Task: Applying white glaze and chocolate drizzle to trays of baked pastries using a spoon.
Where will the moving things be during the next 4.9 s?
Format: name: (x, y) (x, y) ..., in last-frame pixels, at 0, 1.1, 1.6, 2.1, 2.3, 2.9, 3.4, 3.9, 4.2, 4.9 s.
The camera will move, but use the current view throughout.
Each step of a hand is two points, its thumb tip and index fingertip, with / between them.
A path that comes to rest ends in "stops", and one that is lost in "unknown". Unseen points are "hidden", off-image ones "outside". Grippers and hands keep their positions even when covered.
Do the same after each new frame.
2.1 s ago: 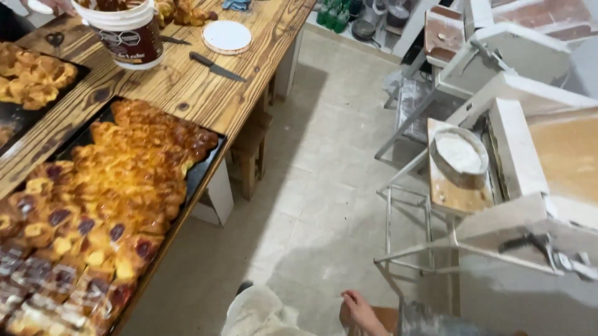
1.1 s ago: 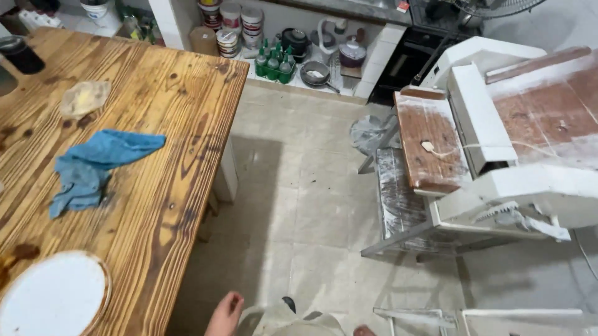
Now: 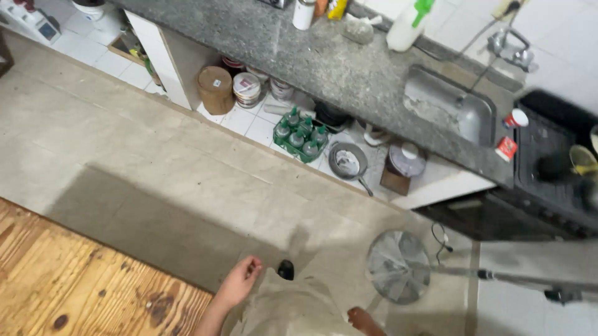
round metal lid: hidden outside outside outside outside (256, 19) (259, 30) (257, 42) (254, 38) (253, 13)
left hand: (260, 266)/(259, 268) (199, 131)/(196, 142) (171, 132)/(169, 142) (170, 100)/(170, 107) (183, 129)/(184, 136) (182, 149)/(185, 156) (178, 141)/(181, 148) (164, 133)/(170, 138) (186, 12)/(190, 21) outside
right hand: (352, 305)/(350, 302) outside outside outside outside (254, 22)/(258, 19) (251, 31)/(255, 30) (258, 53)/(259, 52) (260, 49)/(260, 49) outside

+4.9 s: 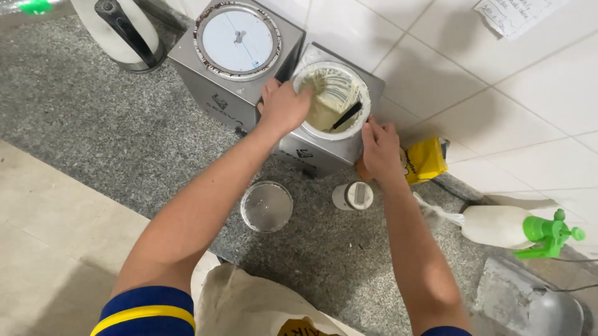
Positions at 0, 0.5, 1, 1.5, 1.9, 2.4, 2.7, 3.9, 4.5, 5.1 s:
metal pot of white glaze: (332, 101) (342, 98) (260, 174) outside outside outside outside outside hidden hidden
black-handled spoon: (346, 117) (356, 114) (288, 177) outside outside outside outside outside outside hidden
left hand: (313, 88)/(295, 89) (321, 75)/(318, 73) (191, 189)/(203, 172) outside outside outside outside outside unknown
right hand: (366, 125)/(368, 116) (392, 119)/(384, 116) (353, 186)/(337, 181) outside outside outside outside outside outside unknown

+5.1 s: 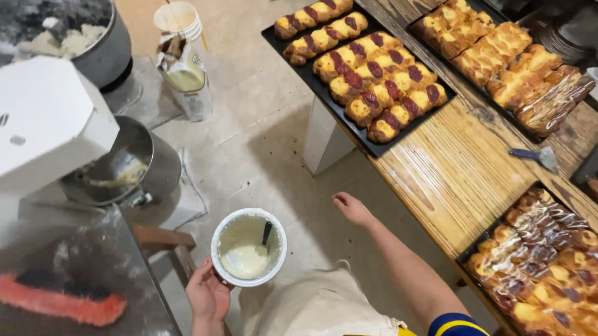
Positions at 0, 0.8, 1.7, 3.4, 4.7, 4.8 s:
metal pot of white glaze: (248, 247) (206, 54) outside hidden outside outside
black-handled spoon: (265, 236) (222, 53) outside hidden outside outside
left hand: (209, 262)/(215, 261) (175, 47)/(174, 48) outside unknown
right hand: (336, 201)/(333, 202) (279, 160)/(284, 167) outside outside outside/(264, 1) outside

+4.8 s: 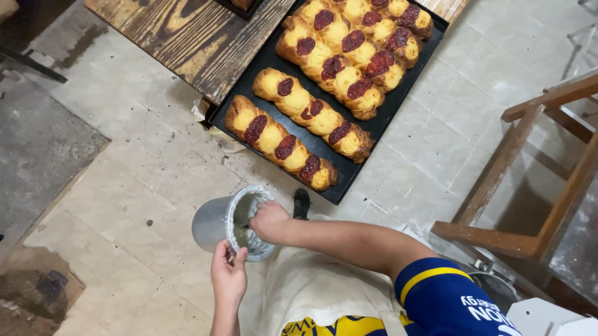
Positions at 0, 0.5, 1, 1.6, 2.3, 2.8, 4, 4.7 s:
metal pot of white glaze: (234, 223) (207, 199) (189, 180) (180, 170) (178, 155) (206, 99) (190, 70) (203, 78)
black-handled spoon: (246, 226) (222, 188) (212, 179) (199, 165) (181, 169) (300, 33) outside outside
left hand: (242, 249)/(238, 246) (221, 226)/(216, 232) (199, 215)/(190, 215) (183, 209)/(174, 208) (173, 187)/(166, 180) (177, 117)/(175, 116) (155, 82)/(147, 86) (169, 88)/(164, 88)
right hand: (256, 229)/(258, 228) (232, 199)/(232, 195) (216, 186)/(221, 191) (206, 176)/(207, 175) (190, 168)/(192, 178) (325, 27)/(324, 50) outside outside/(432, 9)

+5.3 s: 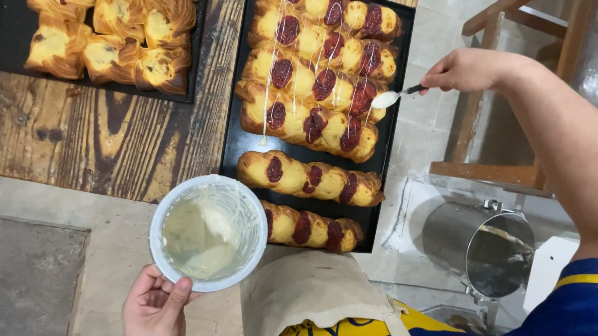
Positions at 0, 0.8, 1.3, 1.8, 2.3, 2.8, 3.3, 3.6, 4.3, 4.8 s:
metal pot of white glaze: (208, 233) (203, 239) (196, 244) (187, 249) (177, 252) (180, 252) (182, 262) (168, 258) (170, 265) (210, 265)
black-handled spoon: (399, 94) (383, 89) (361, 36) (295, 18) (273, 68) (273, 121) (228, 249) (216, 254) (192, 264) (257, 210)
left hand: (187, 279)/(176, 269) (183, 288)/(172, 277) (177, 293)/(166, 281) (169, 300)/(159, 291) (161, 301)/(152, 296) (175, 298)/(163, 295) (184, 301)/(178, 288) (195, 297)/(184, 292) (191, 301)/(180, 297) (188, 299)/(181, 283)
right hand: (424, 76)/(424, 87) (406, 71)/(406, 84) (377, 31)/(385, 46) (315, 16)/(323, 32) (287, 43)/(299, 59) (304, 122)/(310, 132) (247, 251)/(247, 244) (219, 240)/(214, 235) (199, 264)/(214, 264) (294, 197)/(293, 209)

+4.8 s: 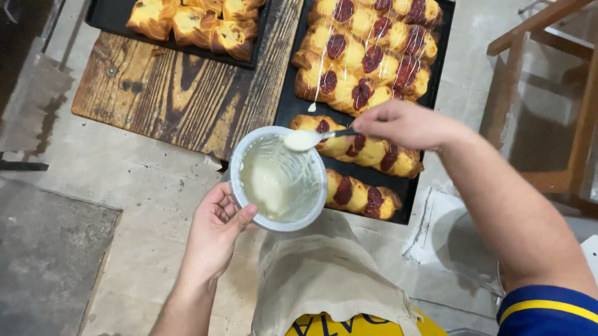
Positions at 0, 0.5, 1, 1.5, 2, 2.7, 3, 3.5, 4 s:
metal pot of white glaze: (277, 179) (267, 169) (258, 168) (268, 162) (275, 161) (277, 165) (279, 168) (284, 158) (289, 161)
black-handled spoon: (320, 136) (357, 4) (371, 1) outside (416, 2) outside (442, 36) (461, 21) (462, 30)
left hand: (256, 204)/(248, 194) (251, 209)/(239, 203) (243, 206)/(231, 193) (250, 202)/(238, 189) (258, 199)/(243, 186) (261, 204)/(246, 193) (263, 207)/(248, 194) (269, 195)/(255, 182) (270, 197)/(256, 185)
right hand: (357, 121)/(352, 138) outside/(389, 3) outside outside outside/(452, 5) outside/(468, 6) (470, 20)/(466, 34) (483, 19)/(482, 34) (484, 29)/(480, 46)

